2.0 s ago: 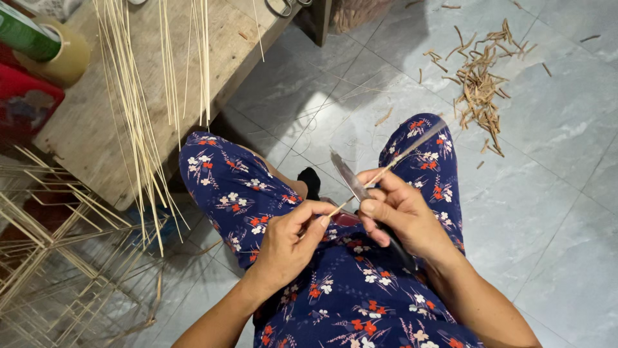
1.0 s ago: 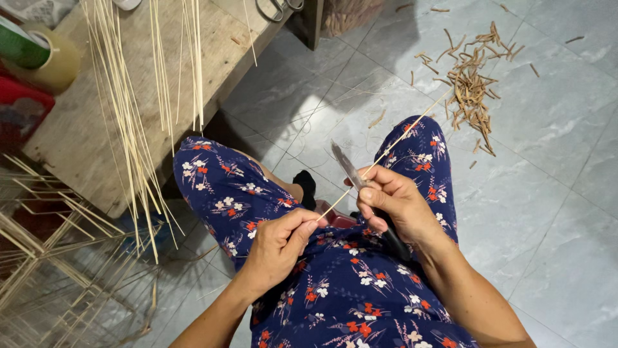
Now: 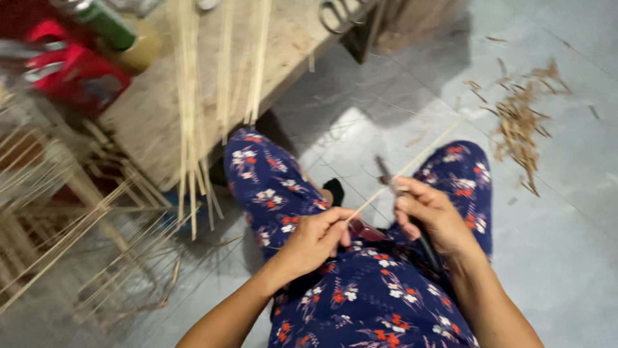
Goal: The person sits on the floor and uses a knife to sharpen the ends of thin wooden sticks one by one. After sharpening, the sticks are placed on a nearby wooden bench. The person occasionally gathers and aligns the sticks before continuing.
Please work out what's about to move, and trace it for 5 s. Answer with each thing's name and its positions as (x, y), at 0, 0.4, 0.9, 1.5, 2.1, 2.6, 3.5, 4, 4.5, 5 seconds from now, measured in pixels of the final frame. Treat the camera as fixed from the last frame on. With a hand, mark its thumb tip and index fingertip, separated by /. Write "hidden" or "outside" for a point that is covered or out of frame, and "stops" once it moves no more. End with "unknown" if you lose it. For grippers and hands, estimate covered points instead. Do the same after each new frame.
black-handled knife: (408, 213) (429, 204) (418, 212) (409, 210) (419, 203) (452, 190) (454, 209) (428, 237) (426, 242) (444, 226)
thin bamboo stick: (391, 182) (260, 151) (237, 143) (264, 142) (410, 135) (457, 133) (475, 133) (518, 148) (517, 146) (495, 154)
left hand: (341, 225)/(355, 217) (259, 169)/(265, 164) (237, 152)/(242, 144) (254, 123)/(257, 122) (407, 143)/(415, 130) (408, 211)/(413, 195) (405, 220)/(410, 217) (405, 228)/(406, 223) (405, 231)/(404, 231) (400, 247)/(403, 238)
right hand: (401, 201)/(391, 183) (423, 182)/(408, 170) (409, 188)/(397, 181) (396, 193)/(390, 188) (406, 193)/(396, 198) (439, 175)/(430, 180) (471, 189)/(421, 175) (422, 233)/(418, 210) (420, 238)/(415, 222) (434, 225)/(431, 216)

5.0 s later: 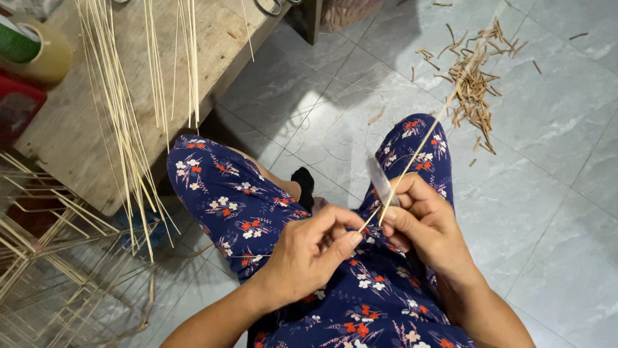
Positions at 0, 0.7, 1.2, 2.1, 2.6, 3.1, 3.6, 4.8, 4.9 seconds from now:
black-handled knife: (398, 208) (398, 206) (387, 209) (416, 182) (403, 188) (411, 182) (422, 177) (383, 189) (384, 185)
thin bamboo stick: (433, 130) (430, 126) (408, 145) (380, 202) (380, 193) (373, 197) (374, 202) (355, 175) (355, 172)
left hand: (356, 239)/(359, 228) (348, 235)/(347, 239) (345, 230)/(350, 225) (332, 255)/(327, 267) (337, 249)/(345, 238) (341, 226)/(349, 231) (326, 244)/(333, 250) (337, 215)/(344, 218) (336, 213)/(344, 217)
right hand: (388, 209)/(384, 200) (387, 205)/(379, 186) (375, 209)/(370, 194) (408, 176)/(405, 168) (391, 185)/(389, 174) (399, 176)/(396, 164) (412, 169)/(409, 158) (367, 170)/(357, 162) (374, 166)/(359, 154)

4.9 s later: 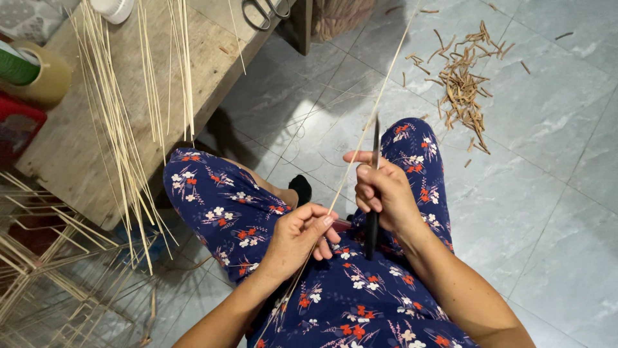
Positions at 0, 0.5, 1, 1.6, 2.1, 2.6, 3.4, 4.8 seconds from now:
black-handled knife: (374, 188) (376, 176) (401, 156) (383, 153) (326, 157) (352, 176) (365, 185) (353, 191)
thin bamboo stick: (346, 176) (352, 164) (376, 155) (360, 153) (280, 168) (116, 120) (130, 115) hidden
fine bamboo sliver: hidden (325, 198) (287, 196) (274, 177) (272, 175) (94, 121) hidden hidden
left hand: (328, 217)/(336, 220) (320, 206)/(331, 207) (289, 181)/(292, 166) (273, 157)/(281, 155) (282, 167)/(288, 171) (131, 112)/(130, 114) (99, 84)/(100, 65) (188, 110)/(186, 112)
right hand: (363, 169)/(349, 158) (356, 161)/(352, 166) (386, 133)/(384, 136) (366, 132)/(364, 134) (304, 145)/(299, 143) (333, 164)/(327, 162) (349, 173)/(345, 172) (341, 184)/(334, 183)

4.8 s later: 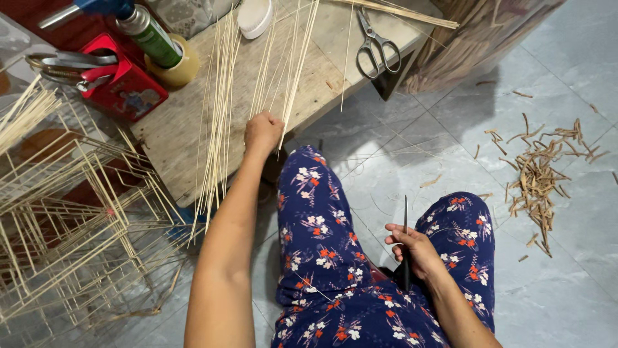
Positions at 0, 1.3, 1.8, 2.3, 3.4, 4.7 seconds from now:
black-handled knife: (406, 244) (406, 241) (433, 227) (485, 253) (456, 288) (454, 286)
thin bamboo stick: (300, 68) (297, 63) (373, 133) hidden (435, 243) (436, 241)
left hand: (276, 120)/(273, 121) (280, 127)/(279, 122) (354, 200)/(370, 192) (432, 244)/(446, 230) (434, 250)/(461, 231) (425, 245)/(453, 238)
right hand: (395, 232)/(387, 228) (397, 229)/(388, 224) (441, 213)/(415, 209) (501, 243)/(478, 216) (466, 286)/(448, 237) (460, 284)/(448, 238)

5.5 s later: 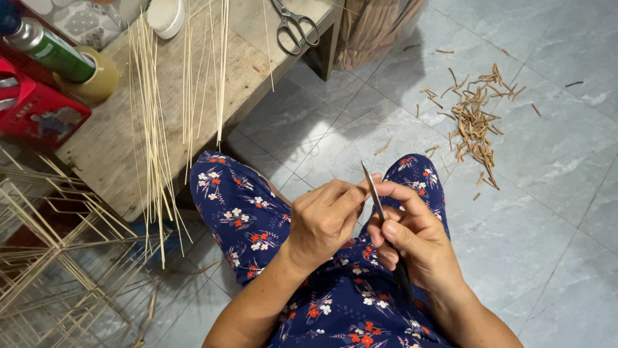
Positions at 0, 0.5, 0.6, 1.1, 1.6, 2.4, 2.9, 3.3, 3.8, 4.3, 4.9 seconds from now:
black-handled knife: (386, 228) (384, 225) (383, 225) (387, 222) (381, 224) (377, 241) (373, 229) (392, 176) (381, 199) (409, 187) (395, 194)
thin bamboo stick: (368, 195) (372, 200) (369, 200) (370, 195) (368, 195) (356, 189) (344, 181) (357, 190) (370, 181) (383, 189) (376, 187)
left hand: (356, 196)/(376, 177) (368, 197)/(379, 179) (365, 196)/(376, 180) (363, 195)/(365, 189) (363, 192)/(358, 186) (354, 184)/(359, 175) (333, 169)/(336, 160) (299, 283)/(325, 241) (362, 202)/(363, 186) (345, 227)/(355, 215) (334, 237)/(340, 223)
right hand: (388, 224)/(377, 189) (385, 217)/(379, 190) (385, 217)/(378, 191) (389, 212)/(381, 187) (380, 211)/(373, 188) (358, 204)/(352, 188) (352, 193)/(346, 179) (384, 179)/(389, 156) (371, 206)/(380, 173) (397, 194)/(400, 164) (389, 199)/(387, 172)

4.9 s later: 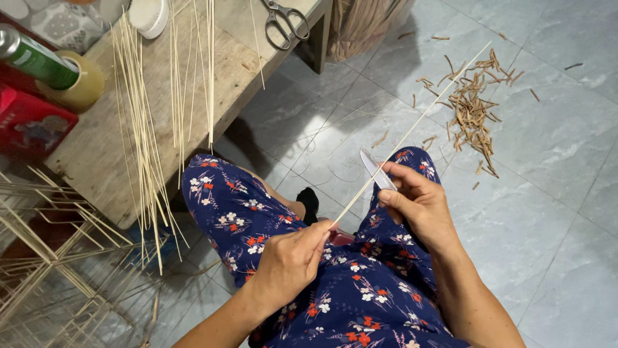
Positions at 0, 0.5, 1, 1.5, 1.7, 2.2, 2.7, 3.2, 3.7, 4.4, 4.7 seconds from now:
black-handled knife: (389, 189) (390, 184) (443, 171) (448, 172) (446, 179) (449, 179) (434, 178) (426, 183) (399, 185) (409, 185) (402, 193)
thin bamboo stick: (369, 183) (362, 180) (279, 174) (293, 167) (292, 164) (289, 159) (328, 159) (318, 143) (312, 138) (321, 218) (223, 122)
thin split bamboo strip: hidden hidden hidden (416, 132) (430, 137) (352, 156) (341, 199) (334, 185) (323, 186) (325, 217) (240, 128)
left hand: (327, 235)/(333, 221) (320, 221)/(326, 207) (267, 198)/(286, 191) (299, 174)/(300, 160) (332, 173)/(334, 163) (301, 172)/(313, 170) (324, 207)/(335, 209) (311, 202)/(315, 208) (306, 197)/(310, 204) (330, 206)/(334, 209) (238, 136)/(243, 135)
right hand: (382, 194)/(381, 167) (383, 190)/(382, 162) (438, 147)/(446, 127) (447, 148)/(450, 123) (448, 156)/(444, 128) (451, 154)/(451, 129) (432, 161)/(428, 134) (428, 168)/(411, 138) (393, 168)/(394, 138) (403, 156)/(405, 143) (397, 168)/(395, 154)

